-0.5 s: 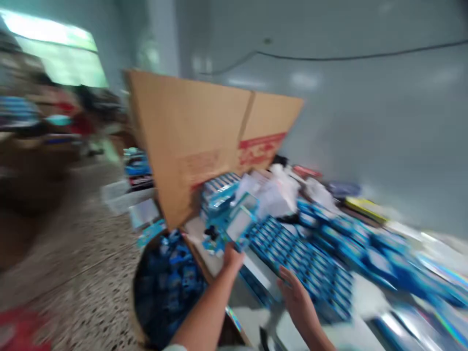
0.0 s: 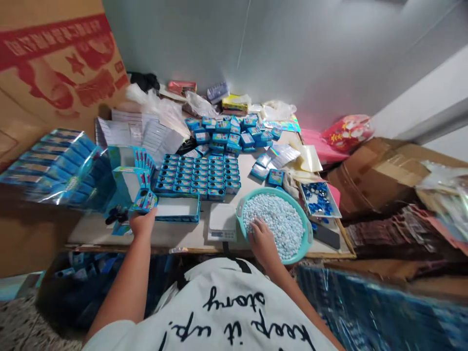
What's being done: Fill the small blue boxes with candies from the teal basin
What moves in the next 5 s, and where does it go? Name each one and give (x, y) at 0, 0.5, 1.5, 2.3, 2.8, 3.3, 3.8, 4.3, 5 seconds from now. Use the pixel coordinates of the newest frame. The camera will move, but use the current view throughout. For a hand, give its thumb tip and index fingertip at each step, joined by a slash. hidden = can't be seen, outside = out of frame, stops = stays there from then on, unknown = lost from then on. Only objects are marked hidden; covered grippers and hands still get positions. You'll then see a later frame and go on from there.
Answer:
small blue candy box: (233, 185) (233, 185) (232, 189) (228, 211) (228, 211) (228, 211) (261, 215) (265, 210) (228, 209)
right hand: (252, 233)/(249, 223) (258, 238)/(255, 228) (305, 283)/(301, 273) (282, 258)/(276, 249) (277, 253)/(273, 247) (282, 250)/(279, 243) (274, 217)/(268, 213) (283, 214)/(274, 210) (295, 249)/(295, 241)

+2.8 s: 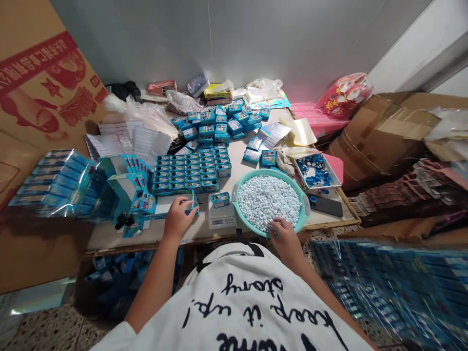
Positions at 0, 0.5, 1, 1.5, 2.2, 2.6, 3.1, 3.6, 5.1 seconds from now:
small blue candy box: (220, 199) (220, 198) (250, 196) (252, 190) (220, 196) (219, 198) (219, 198) (226, 192) (217, 196)
left hand: (196, 207)/(194, 202) (219, 205)/(214, 189) (246, 197)/(254, 191) (247, 195)/(257, 188) (223, 201)/(209, 186) (208, 202)/(202, 195) (211, 203)/(208, 198) (227, 198)/(224, 189) (215, 205)/(203, 189)
right hand: (271, 228)/(267, 225) (273, 224)/(271, 219) (264, 196)/(257, 193) (271, 191)/(263, 190) (288, 223)/(289, 215) (280, 226)/(286, 214) stops

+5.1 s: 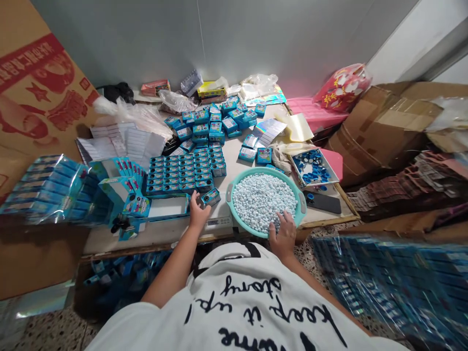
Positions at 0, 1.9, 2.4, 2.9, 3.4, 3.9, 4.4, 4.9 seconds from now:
small blue candy box: (211, 197) (139, 208) (143, 210) stops
small blue candy box: (219, 168) (219, 168) (219, 168) (219, 168) (219, 168) (220, 160) (213, 200) (211, 203)
left hand: (209, 207)/(196, 191) (139, 203)/(147, 204) (135, 211)/(145, 209) (152, 209)/(122, 196) (202, 177)/(202, 170) (214, 166)/(216, 167) (211, 207)/(210, 207) (207, 212)/(204, 211)

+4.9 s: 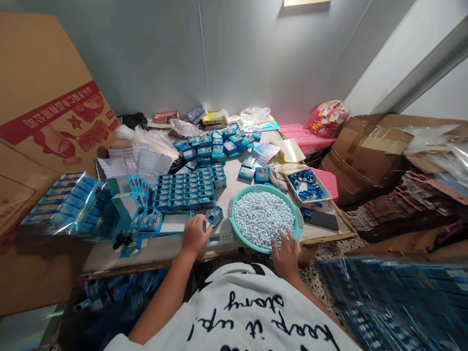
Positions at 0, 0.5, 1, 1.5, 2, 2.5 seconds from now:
left hand: (210, 225)/(207, 223) (208, 224)/(207, 218) (220, 221)/(211, 204) (217, 216)/(210, 202) (218, 219)/(213, 208) (202, 235)/(200, 225)
right hand: (274, 241)/(277, 229) (277, 236)/(279, 224) (280, 237)/(282, 226) (271, 235)/(272, 224) (268, 230)/(265, 227) (270, 228)/(266, 228)

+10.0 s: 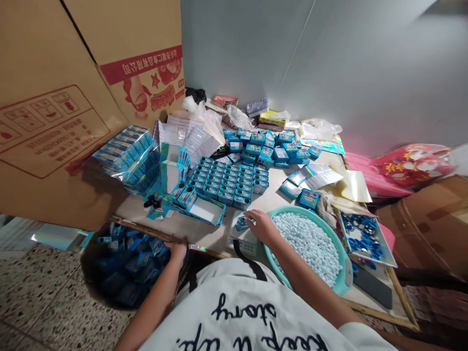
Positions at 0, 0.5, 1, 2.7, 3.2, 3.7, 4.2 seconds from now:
small blue candy box: (243, 223) (243, 223) (243, 223) (193, 200) (193, 201) (196, 198) (194, 196)
right hand: (248, 219)/(243, 215) (250, 221)/(243, 217) (287, 230)/(281, 224) unknown

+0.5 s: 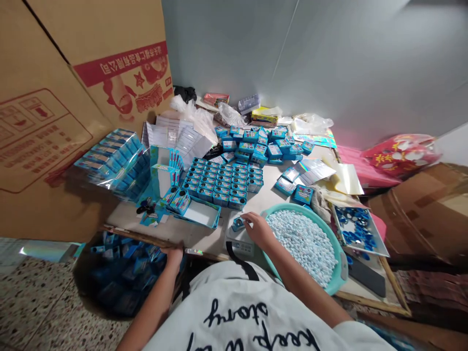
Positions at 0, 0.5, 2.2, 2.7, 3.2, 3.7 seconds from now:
small blue candy box: (240, 223) (240, 223) (185, 207) (187, 206) (189, 203) (188, 202)
right hand: (246, 223)/(239, 220) (283, 231)/(276, 225) unknown

